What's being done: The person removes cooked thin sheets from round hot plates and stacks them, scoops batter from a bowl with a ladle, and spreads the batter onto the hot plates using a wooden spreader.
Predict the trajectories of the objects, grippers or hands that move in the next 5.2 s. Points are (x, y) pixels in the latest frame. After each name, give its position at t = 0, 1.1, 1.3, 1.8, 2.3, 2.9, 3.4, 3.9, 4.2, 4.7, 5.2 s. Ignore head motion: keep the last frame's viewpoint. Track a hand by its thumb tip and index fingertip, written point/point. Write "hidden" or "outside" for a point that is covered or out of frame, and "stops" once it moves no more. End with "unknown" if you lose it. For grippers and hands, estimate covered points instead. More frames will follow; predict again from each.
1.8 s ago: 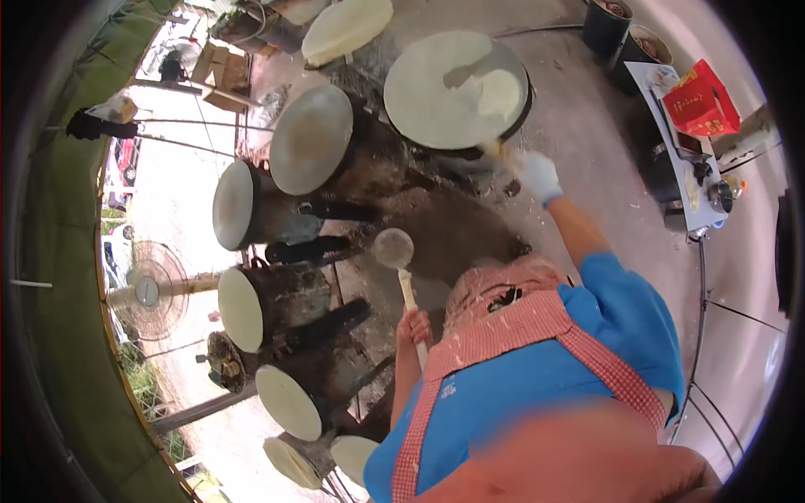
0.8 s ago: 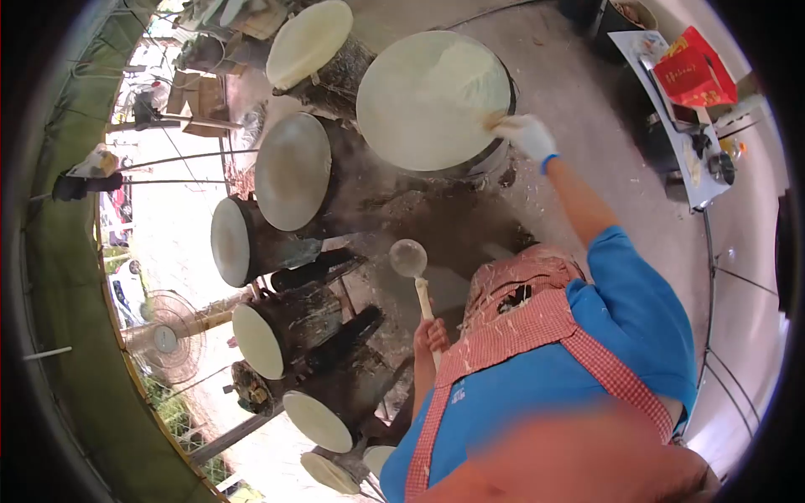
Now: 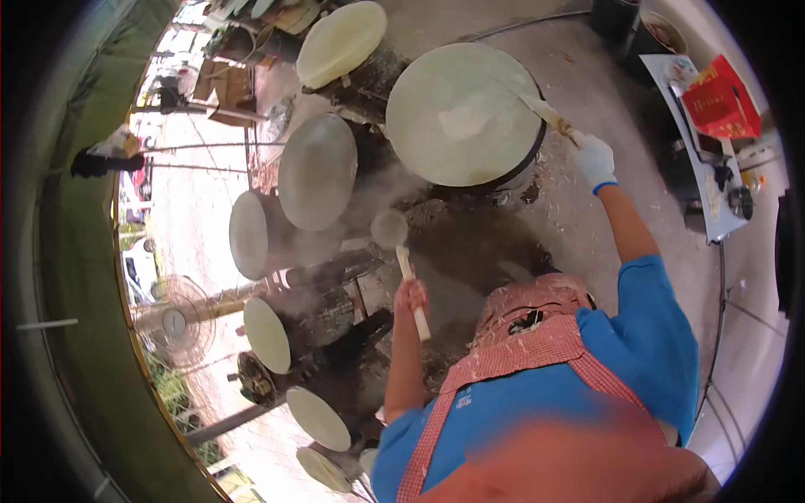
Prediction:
metal ladle with wooden handle: (402, 260) (408, 375) (458, 446) (542, 430) (511, 488) outside (336, 436) (227, 279) (236, 242) (209, 269) (254, 298)
long wooden spreader: (541, 111) (369, 302) (387, 401) (489, 457) (475, 467) outside (339, 393) (249, 221) (242, 226) (236, 227) (235, 243)
left hand: (411, 280)/(410, 274) (420, 374)/(420, 371) (475, 437)/(470, 438) (542, 425)/(545, 423) (512, 486)/(515, 483) outside (345, 439)/(341, 435) (235, 283)/(235, 281) (240, 245)/(234, 242) (224, 271)/(210, 272) (268, 313)/(258, 306)
right hand: (564, 149)/(563, 141) (414, 281)/(416, 277) (401, 364)/(400, 359) (467, 445)/(458, 441) (456, 448)/(446, 443) (427, 483)/(427, 474) (353, 365)/(355, 356) (276, 215)/(279, 206) (262, 223)/(262, 216) (246, 232)/(248, 230) (246, 244)/(249, 239)

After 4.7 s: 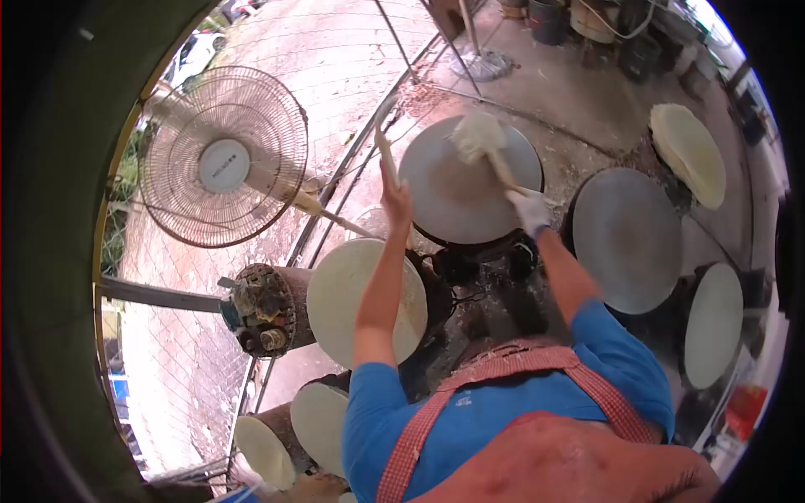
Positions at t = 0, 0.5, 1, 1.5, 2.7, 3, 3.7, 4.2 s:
metal ladle with wooden handle: (386, 157) (399, 253) (401, 255) (394, 284) (393, 326) (396, 339) (386, 358) (388, 373)
long wooden spreader: (498, 163) (477, 179) (495, 151) (474, 176) (443, 184) (458, 167) (454, 253) (492, 255)
left hand: (408, 185)/(385, 162) (407, 292)/(394, 268) (409, 291)/(395, 265) (416, 316)/(393, 299) (423, 348)/(395, 341) (426, 357)/(399, 352) (399, 386)/(386, 365) (398, 405)/(389, 384)
right hand: (514, 191)/(509, 187) (504, 206)/(503, 200) (526, 181)/(522, 178) (519, 189)/(513, 187) (507, 168)/(500, 171) (518, 165)/(510, 166) (500, 296)/(502, 284) (513, 286)/(517, 279)

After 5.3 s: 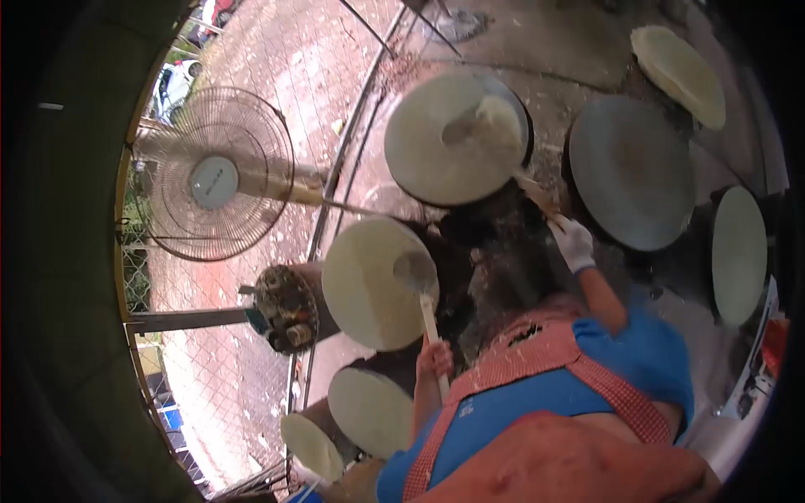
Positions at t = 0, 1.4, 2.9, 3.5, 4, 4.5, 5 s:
metal ladle with wooden handle: (428, 312) (403, 259) (501, 480) (568, 486) outside outside (534, 449)
long wooden spreader: (522, 179) (526, 132) (445, 400) outside outside outside (587, 402)
left hand: (433, 337)/(433, 351) (410, 272)/(408, 284) (514, 475)/(513, 474) (570, 482)/(572, 480) outside outside (527, 454)/(541, 451)
right hand: (546, 214)/(549, 207) (547, 160)/(549, 155) (485, 368)/(481, 361) outside outside outside (630, 390)/(631, 375)

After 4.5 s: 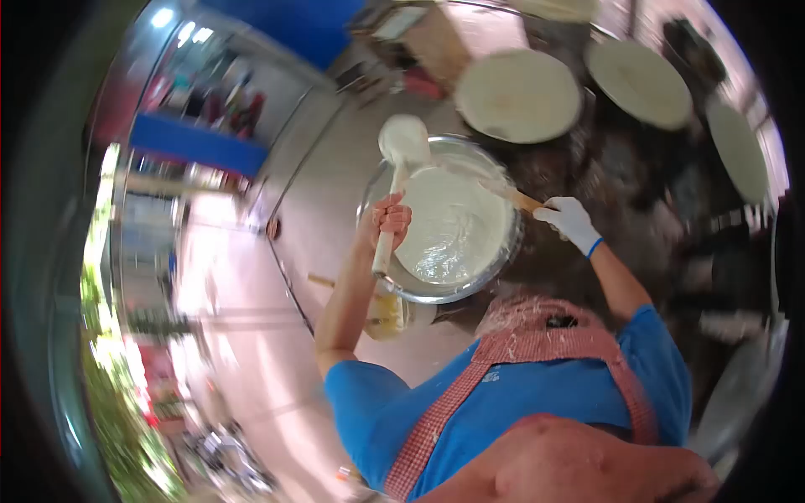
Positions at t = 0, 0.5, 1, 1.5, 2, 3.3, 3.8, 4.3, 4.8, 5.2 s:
metal ladle with wooden handle: (398, 184) (693, 238) (750, 404) hidden (753, 317) (751, 297) (736, 273) (726, 263) (714, 257) (707, 241)
long wooden spreader: (493, 186) (689, 306) (710, 454) (726, 433) (716, 431) (733, 414) (732, 430) hidden (747, 398) (671, 451)
left hand: (395, 192)/(397, 198) (686, 228)/(694, 246) (740, 404)/(746, 403) unknown
right hand: (539, 211)/(543, 213) (676, 357)/(672, 360) (680, 464)/(676, 468) (702, 434)/(696, 438) (708, 425)/(706, 424) (712, 440)/(710, 435) (719, 442)/(718, 438) (723, 438)/(724, 432) (720, 436)/(721, 432) (637, 479)/(635, 474)

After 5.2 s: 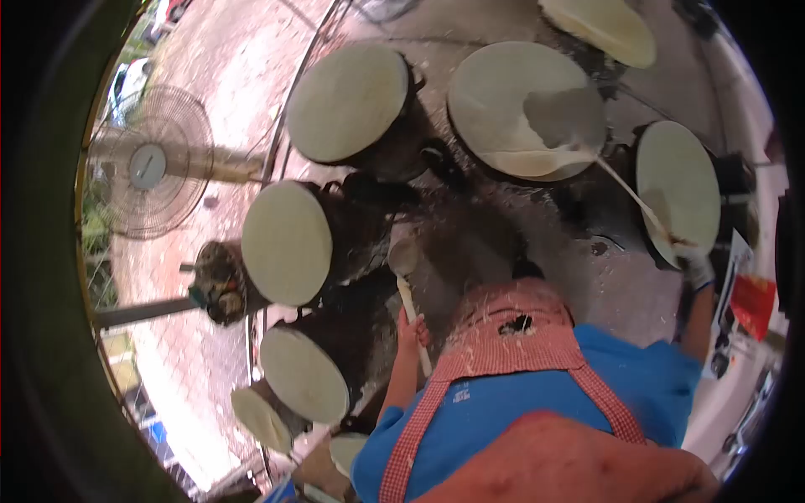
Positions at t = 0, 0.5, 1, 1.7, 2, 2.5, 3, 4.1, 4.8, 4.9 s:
metal ladle with wooden handle: (407, 297) (396, 310) (395, 312) (432, 297) (452, 288) (438, 302) (417, 294) (460, 208) (425, 380) (438, 403)
long wooden spreader: (623, 186) (564, 210) (574, 164) (600, 147) (599, 156) (567, 142) (613, 115) (524, 184) (336, 296) (329, 332)
left hand: (421, 316)/(407, 300) (391, 338)/(402, 323) (392, 342)/(404, 324) (430, 323)/(425, 333) (453, 303)/(446, 317) (437, 316)/(433, 327) (417, 306)/(409, 321) (463, 224)/(462, 229) (432, 378)/(434, 376) (445, 400)/(448, 399)
right hand: (666, 238)/(659, 234) (565, 261)/(571, 251) (570, 222)/(574, 215) (605, 201)/(606, 193) (607, 209)/(608, 200) (586, 179)/(585, 173) (614, 168)/(616, 163) (564, 250)/(573, 237) (387, 274)/(384, 260) (378, 309)/(370, 295)

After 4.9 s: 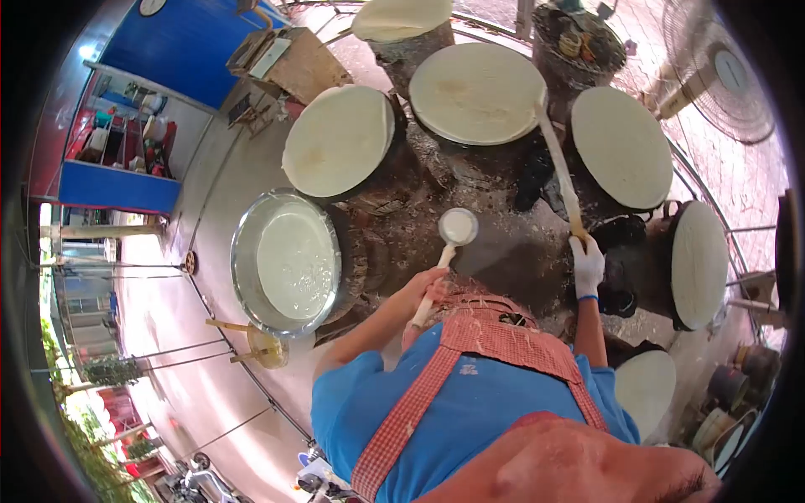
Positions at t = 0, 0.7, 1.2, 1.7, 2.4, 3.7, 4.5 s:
metal ladle with wooden handle: (445, 260) (386, 272) (409, 238) (386, 259) (374, 237) (363, 313) (351, 259)
long wooden spreader: (560, 170) (393, 130) outside outside outside (294, 220) hidden
thin round cooked sheet: (478, 94) (478, 94) (500, 31) outside outside (395, 15) (395, 15)
thin round cooked sheet: (337, 141) (337, 141) (337, 141) (337, 141) (337, 141) (337, 141) (327, 31)
left hand: (450, 271)/(446, 272) (385, 283)/(379, 294) (401, 259)/(417, 246) (389, 273)/(395, 266) (377, 252)/(380, 245) (371, 320)/(372, 334) (363, 271)/(364, 266)
right hand: (574, 240)/(583, 233) (454, 126)/(460, 120) outside outside outside (333, 199)/(330, 185) outside

